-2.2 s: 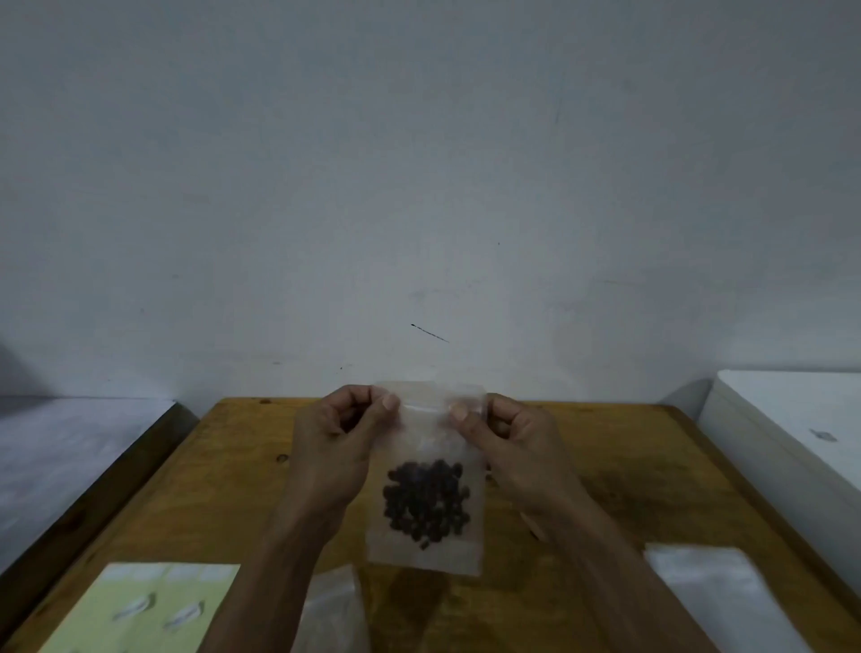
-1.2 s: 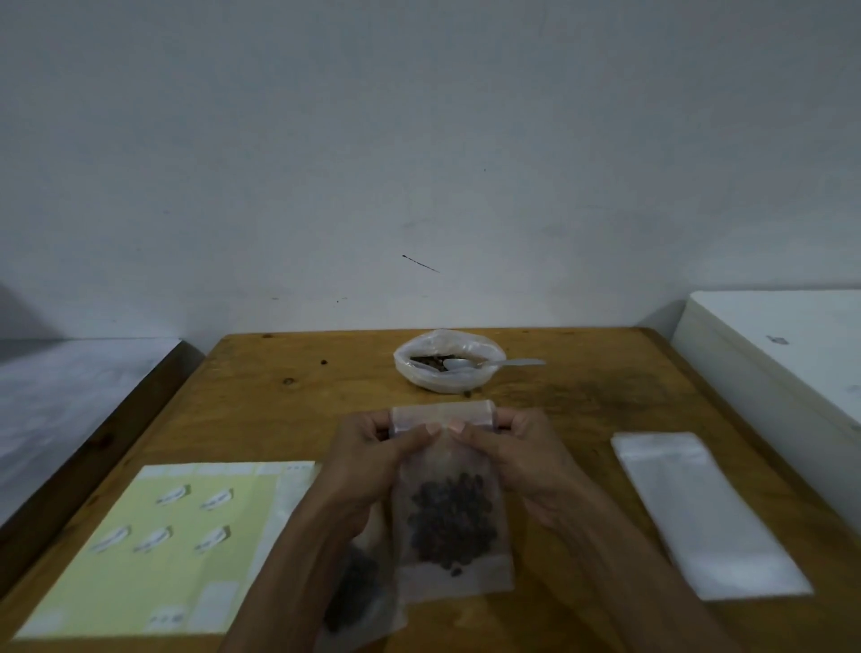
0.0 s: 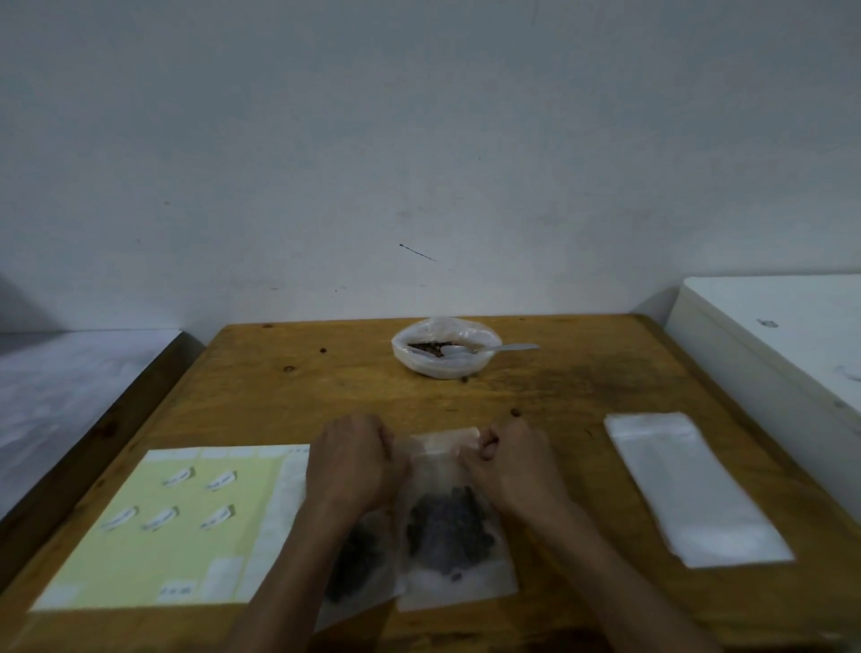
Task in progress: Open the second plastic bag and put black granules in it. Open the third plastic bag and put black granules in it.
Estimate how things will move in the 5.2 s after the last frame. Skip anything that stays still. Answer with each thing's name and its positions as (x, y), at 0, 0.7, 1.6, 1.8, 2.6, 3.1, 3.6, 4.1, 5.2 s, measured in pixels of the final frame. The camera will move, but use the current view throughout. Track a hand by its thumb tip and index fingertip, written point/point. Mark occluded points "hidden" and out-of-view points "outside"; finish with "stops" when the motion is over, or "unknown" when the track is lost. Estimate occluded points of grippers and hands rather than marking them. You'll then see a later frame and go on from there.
translucent zip pouch: (449, 520) (440, 482) stops
translucent zip pouch: (690, 486) (690, 486) (676, 448) (573, 410) (427, 335) (425, 336) (426, 338) (414, 370) (389, 376)
left hand: (405, 448)/(393, 447) (610, 424)/(589, 421) (639, 386)/(628, 378) (560, 347)/(556, 372) (440, 297)/(416, 321) (426, 297)/(428, 326) (428, 307)/(435, 340) (416, 330)/(403, 361) (435, 395)/(422, 330)
right hand: (457, 448)/(473, 458) (657, 422)/(693, 401) (694, 369)/(693, 366) (616, 349)/(618, 336) (449, 310)/(441, 322) (431, 323)/(422, 321) (438, 320)/(434, 331) (442, 335)/(442, 329) (440, 350)/(440, 338)

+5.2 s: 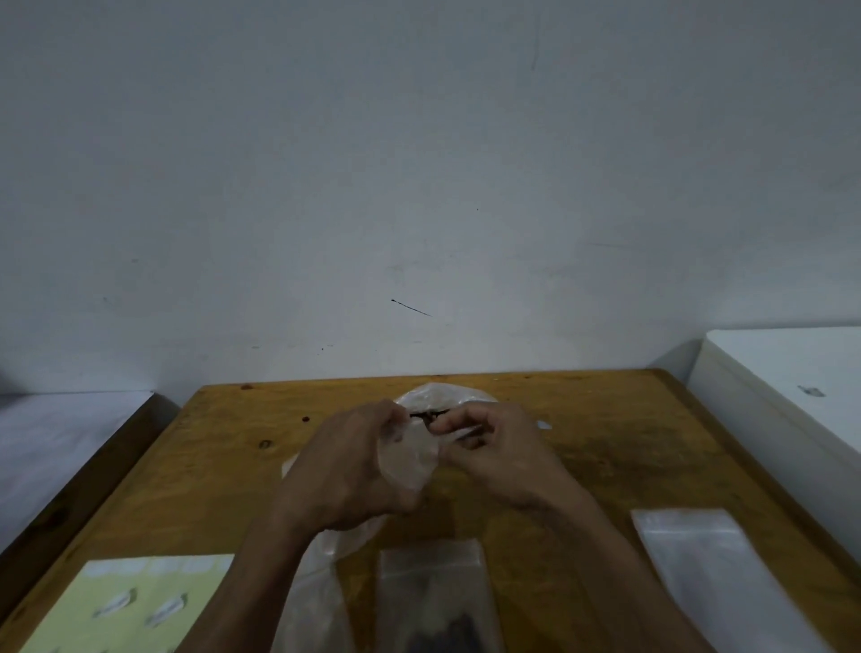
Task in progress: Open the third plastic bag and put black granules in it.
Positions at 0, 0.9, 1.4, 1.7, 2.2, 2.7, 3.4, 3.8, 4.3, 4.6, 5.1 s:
metal spoon: (541, 424) (476, 423) (477, 417) (479, 426) (498, 430) (461, 414) (470, 418) (489, 437) (503, 411) (457, 413) (485, 433)
left hand: (428, 502)/(413, 414) (444, 477)/(401, 402) (444, 482)/(398, 404) (446, 480)/(400, 403) (446, 479)/(400, 401) (443, 467)/(399, 397) (445, 467)/(400, 397) (440, 470)/(401, 398) (442, 468)/(397, 397) stops
right hand: (434, 443)/(434, 426) (483, 454)/(472, 440) (487, 453)/(476, 427) (492, 434)/(476, 429) (527, 428)/(513, 423) (489, 403)/(468, 409) (478, 429)/(468, 418) (512, 436)/(494, 434) (536, 403)/(519, 405) (483, 403)/(464, 408) (503, 426)/(489, 428)

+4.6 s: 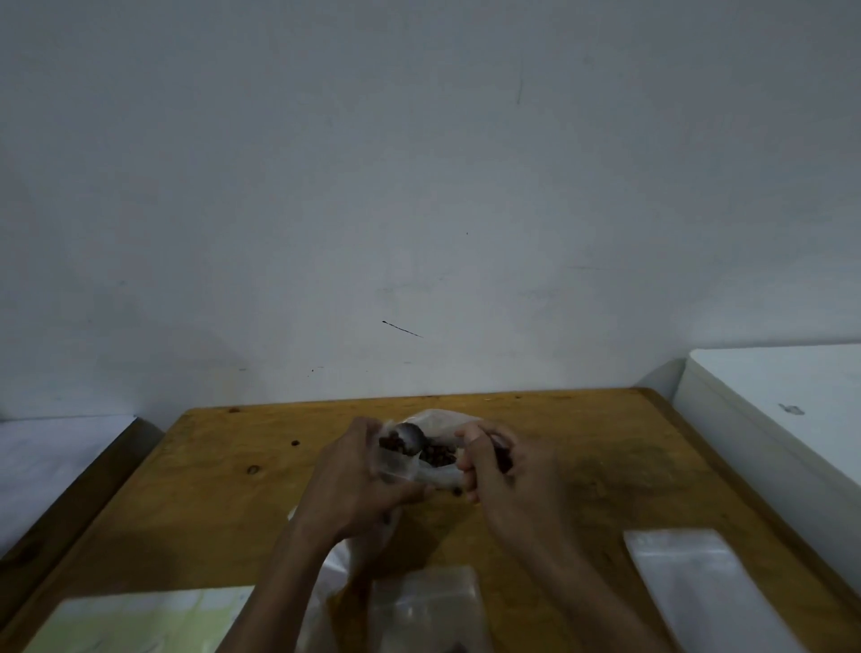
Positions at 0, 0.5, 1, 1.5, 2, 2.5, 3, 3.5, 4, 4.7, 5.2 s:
translucent zip pouch: (357, 514) (359, 510) (358, 507) (365, 504) (385, 484) (367, 480) (378, 478) (406, 460) (395, 483) (360, 579) (331, 620)
metal spoon: (451, 439) (478, 457) (487, 457) (458, 427) (432, 426) (483, 446) hidden hidden hidden (499, 475) (499, 475)
left hand: (434, 488)/(385, 419) (436, 493)/(387, 416) (435, 497)/(387, 417) (437, 489)/(389, 408) (442, 466)/(393, 402) (414, 462)/(358, 395) (415, 447)/(366, 392) (348, 414)/(362, 416) (347, 421)/(359, 420) (351, 493)/(360, 505) (266, 518)/(301, 526)
right hand: (476, 427)/(457, 432) (495, 448)/(481, 451) (504, 451)/(495, 450) (489, 400)/(472, 416) (441, 407)/(436, 414) (502, 421)/(498, 441) (452, 453)/(459, 409) (437, 425)/(424, 422) (422, 448)/(422, 421) (380, 490)/(398, 437) (371, 504)/(378, 472)

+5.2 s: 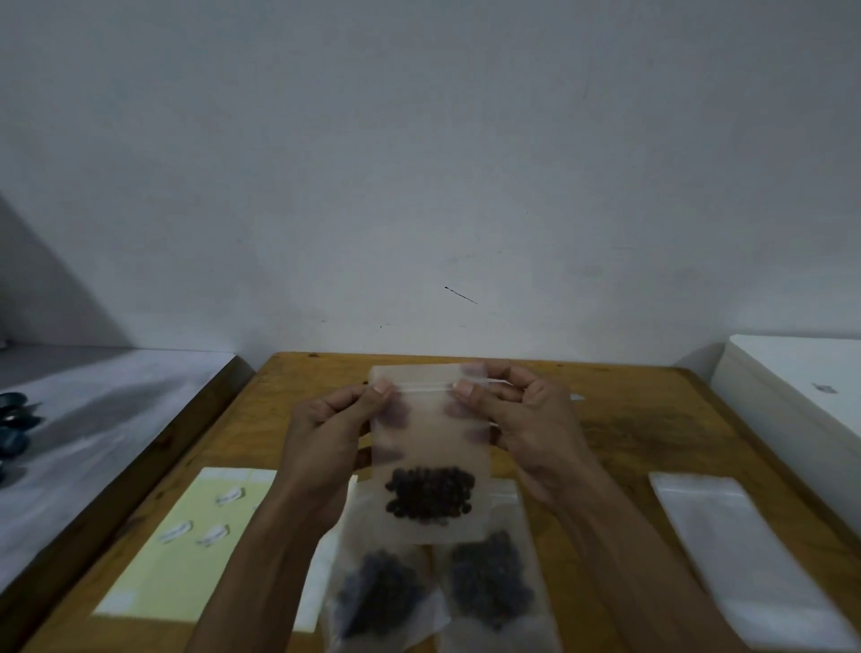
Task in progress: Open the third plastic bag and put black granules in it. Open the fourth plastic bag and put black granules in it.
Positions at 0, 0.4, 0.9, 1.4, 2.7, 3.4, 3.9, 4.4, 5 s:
translucent zip pouch: (429, 455) (379, 558) (385, 566) (401, 532) stops
translucent zip pouch: (740, 559) (740, 559) (740, 559) (740, 559) (622, 494) (449, 411) (454, 401) (455, 416) (421, 418)
left hand: (386, 386)/(403, 404) (328, 473)/(327, 502) (349, 491)/(326, 469) (443, 427)/(422, 407) (641, 405)/(647, 410) (459, 341)/(458, 371) (456, 358)/(460, 382) (457, 378)/(451, 395) (494, 443)/(477, 350)
right hand: (456, 390)/(460, 371) (386, 464)/(400, 447) (396, 479)/(409, 447) (507, 436)/(510, 422) (689, 409)/(698, 396) (465, 365)/(453, 369) (473, 372)/(467, 378) (470, 385)/(480, 377) (483, 394)/(473, 377)

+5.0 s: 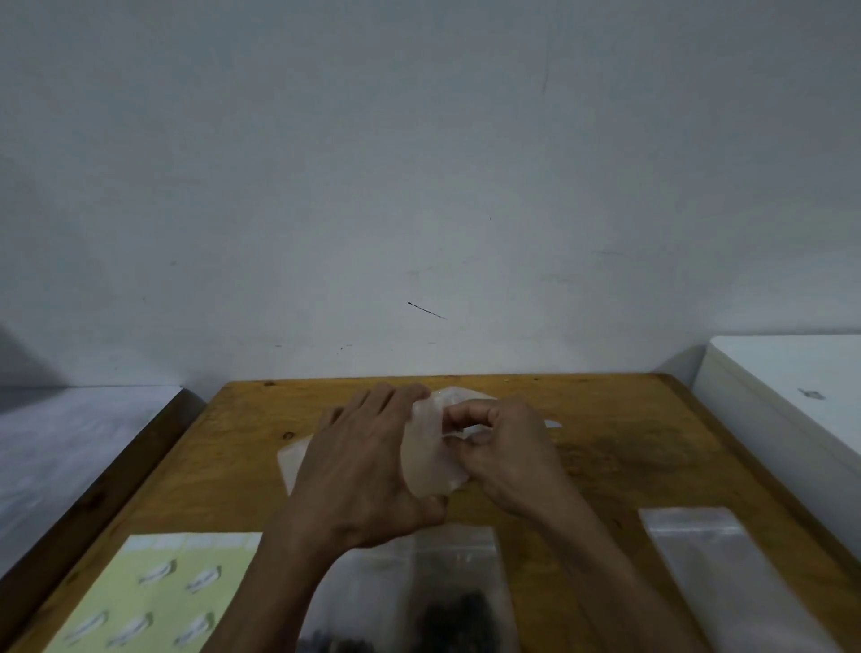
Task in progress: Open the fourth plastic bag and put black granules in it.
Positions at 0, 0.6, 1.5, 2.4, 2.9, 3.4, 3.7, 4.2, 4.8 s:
translucent zip pouch: (383, 455) (366, 466) (396, 475) (397, 477) (400, 477) stops
metal spoon: (549, 424) (549, 424) (496, 415) (503, 429) (514, 399) (505, 410) (503, 434) (510, 394) (495, 428)
left hand: (455, 502)/(433, 388) (434, 484)/(397, 389) (454, 475)/(417, 402) (456, 478)/(414, 401) (458, 477)/(415, 400) (458, 473)/(413, 398) stops
right hand: (445, 435)/(432, 416) (532, 412)/(554, 387) (498, 428)/(488, 413) (529, 429)/(510, 426) (553, 391)/(532, 396) (517, 408)/(506, 405) (521, 430)/(502, 429) (554, 385)/(534, 390) (502, 456)/(489, 441)

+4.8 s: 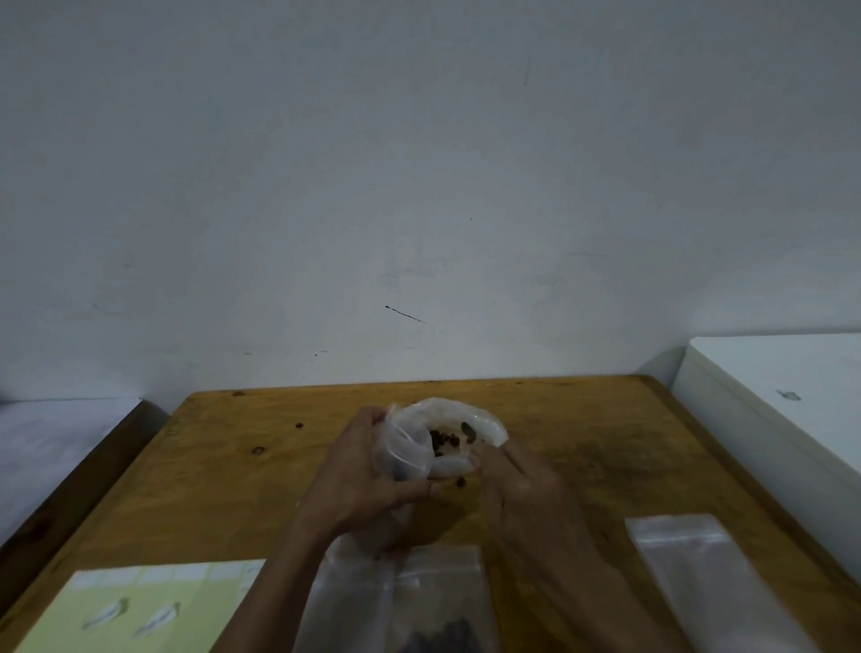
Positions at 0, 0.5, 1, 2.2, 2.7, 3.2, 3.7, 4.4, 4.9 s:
translucent zip pouch: (379, 490) (380, 487) (383, 483) (381, 483) (363, 452) (358, 446) (393, 455) (394, 458) (406, 529)
metal spoon: (478, 443) (465, 446) (465, 451) (476, 412) (493, 408) (487, 454) hidden hidden hidden
left hand: (441, 490)/(391, 403) (442, 493)/(392, 404) (441, 491)/(393, 400) (442, 487)/(390, 398) (416, 447)/(342, 370) (409, 441)/(329, 362) (364, 401)/(365, 382) (324, 394)/(346, 396) (386, 465)/(393, 462)
right hand: (485, 470)/(471, 455) (473, 481)/(462, 462) (466, 510)/(456, 476) (513, 393)/(488, 402) (528, 395)/(510, 401) (496, 427)/(520, 398) (430, 384)/(431, 399) (449, 384)/(446, 387) (413, 466)/(428, 432)

